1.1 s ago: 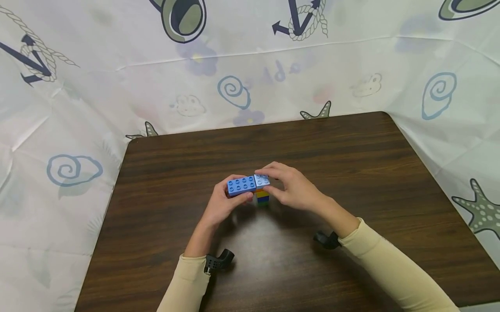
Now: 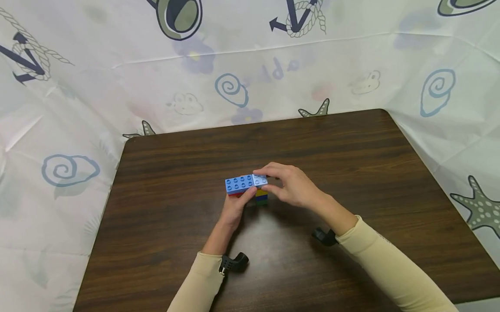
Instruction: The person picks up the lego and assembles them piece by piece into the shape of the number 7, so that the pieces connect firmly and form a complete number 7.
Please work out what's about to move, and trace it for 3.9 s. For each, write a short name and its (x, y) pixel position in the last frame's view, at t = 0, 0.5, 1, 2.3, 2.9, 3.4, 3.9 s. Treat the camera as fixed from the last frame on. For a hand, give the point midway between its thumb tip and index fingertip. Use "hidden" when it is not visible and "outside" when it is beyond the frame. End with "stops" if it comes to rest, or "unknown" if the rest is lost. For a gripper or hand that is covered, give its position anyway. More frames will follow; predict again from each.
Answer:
multicolored lego number 7 assembly: (249, 185) (248, 185) (247, 185) (263, 180) (269, 178) (269, 181) hidden
left hand: (248, 182) (255, 179) (255, 180) (236, 176) (236, 173) (239, 180) unknown
right hand: (251, 181) (252, 182) (251, 182) (263, 174) (268, 169) (269, 175) unknown

